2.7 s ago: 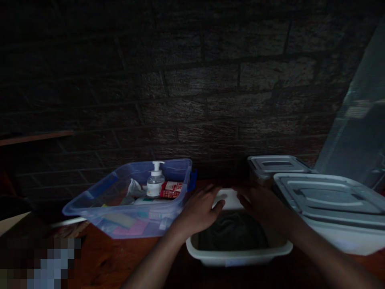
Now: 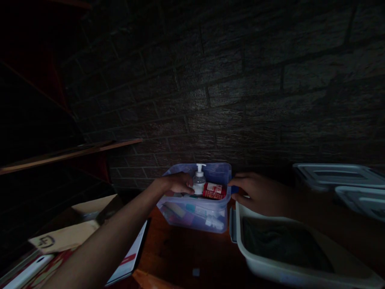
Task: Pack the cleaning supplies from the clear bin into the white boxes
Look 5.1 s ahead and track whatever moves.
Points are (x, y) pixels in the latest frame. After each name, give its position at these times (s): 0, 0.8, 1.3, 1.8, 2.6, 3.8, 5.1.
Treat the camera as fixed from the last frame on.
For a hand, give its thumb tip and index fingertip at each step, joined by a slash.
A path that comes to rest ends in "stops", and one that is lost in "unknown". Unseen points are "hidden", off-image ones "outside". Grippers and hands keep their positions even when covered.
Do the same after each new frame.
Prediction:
red patterned roll of bags with white label: (214, 191) (213, 191) (214, 193) (221, 186) (273, 172) (257, 167) (262, 169)
left hand: (193, 194)/(193, 191) (209, 189)/(208, 186) unknown
right hand: (233, 194)/(228, 193) (224, 190)/(226, 199) (225, 193)/(226, 198) (225, 194)/(223, 198) (283, 172)/(281, 149) (281, 169)/(274, 145) (267, 184)/(277, 154)

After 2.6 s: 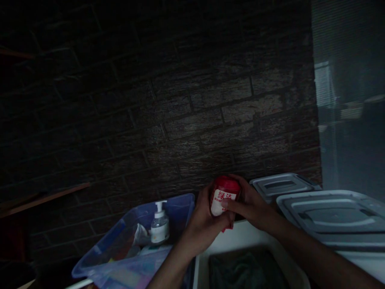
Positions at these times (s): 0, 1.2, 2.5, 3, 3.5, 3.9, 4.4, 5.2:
red patterned roll of bags with white label: (225, 201) (206, 198) (213, 199) (209, 200) (209, 202) (210, 199) (210, 201) (204, 204)
left hand: (234, 213)/(222, 185) (204, 200)/(206, 188) (213, 201)/(212, 190) (209, 201)/(207, 189) (207, 200)/(208, 189) (212, 204)/(201, 186) (216, 208)/(204, 187) (200, 198)/(203, 190)
right hand: (224, 203)/(225, 178) (218, 202)/(214, 177) (218, 216)/(220, 184) (216, 216)/(214, 191) (216, 211)/(215, 190) (217, 216)/(220, 186) (216, 215)/(216, 188) (219, 216)/(209, 193)

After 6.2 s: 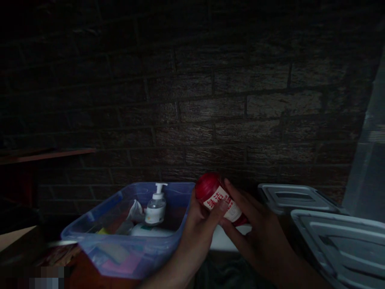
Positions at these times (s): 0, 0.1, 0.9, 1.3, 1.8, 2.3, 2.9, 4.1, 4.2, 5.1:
red patterned roll of bags with white label: (220, 201) (219, 201) (219, 207) (209, 206) (220, 211) (221, 198) (222, 198) (227, 206) (229, 206) hidden
left hand: (221, 199)/(210, 179) (221, 199)/(209, 178) (226, 203)/(216, 181) (221, 203)/(209, 180) (218, 201)/(213, 184) (222, 198)/(205, 173) (228, 206)/(208, 174) (210, 184)/(225, 182) (212, 187)/(223, 183) unknown
right hand: (225, 219)/(227, 181) (225, 220)/(225, 183) (221, 230)/(229, 183) (221, 244)/(217, 194) (220, 232)/(221, 193) (223, 222)/(232, 180) (231, 217)/(230, 191) (235, 209)/(228, 189) (236, 209)/(228, 197) (287, 211)/(275, 172)

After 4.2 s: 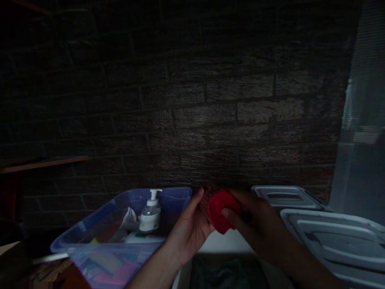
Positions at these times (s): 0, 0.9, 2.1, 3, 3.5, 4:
red patterned roll of bags with white label: (221, 209) hidden (237, 258) (229, 258) (225, 256) (225, 257)
right hand: (226, 211)/(219, 200) (271, 211)/(259, 174) (246, 233)/(242, 231) (239, 267)/(236, 263) (231, 263)/(215, 263) (238, 267)/(231, 266)

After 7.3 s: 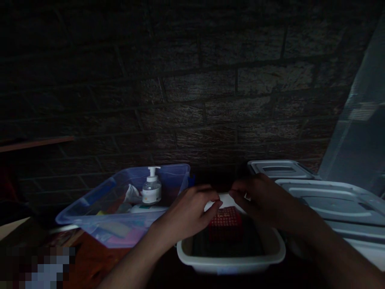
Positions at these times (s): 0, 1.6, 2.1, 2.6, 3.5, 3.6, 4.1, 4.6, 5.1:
yellow and green sponge: (111, 226) (111, 226) (129, 198) (149, 166) (226, 162) (227, 166) (224, 173) (221, 163) (225, 165)
left hand: (220, 203)/(222, 208) (115, 206)/(119, 199) unknown
right hand: (236, 192)/(235, 201) (231, 193)/(226, 193) (234, 190)/(230, 189) (236, 186)/(231, 182) (242, 164)/(238, 152) (234, 174)/(239, 148) (242, 167)/(231, 158) (238, 171)/(235, 153) (243, 160)/(239, 146)

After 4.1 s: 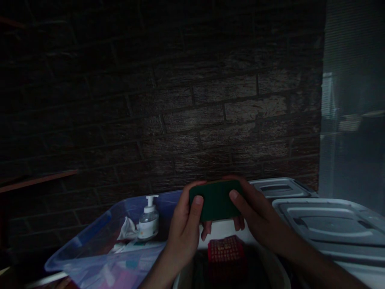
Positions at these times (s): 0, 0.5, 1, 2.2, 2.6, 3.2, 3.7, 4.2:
yellow and green sponge: (216, 200) (213, 189) (216, 191) (217, 187) (210, 196) (214, 190) (207, 190) (211, 198)
left hand: (201, 196)/(204, 187) (193, 188)/(204, 182) (211, 211)/(197, 175) (211, 202)/(195, 175) (217, 211)/(200, 183) (206, 202)/(195, 182) (192, 188)/(189, 174) (203, 198)/(193, 188)
right hand: (231, 193)/(222, 183) (229, 197)/(225, 179) (231, 186)/(230, 171) (233, 188)/(232, 173) (221, 211)/(214, 186) (227, 200)/(216, 183) (231, 200)/(219, 187) (222, 205)/(216, 188)

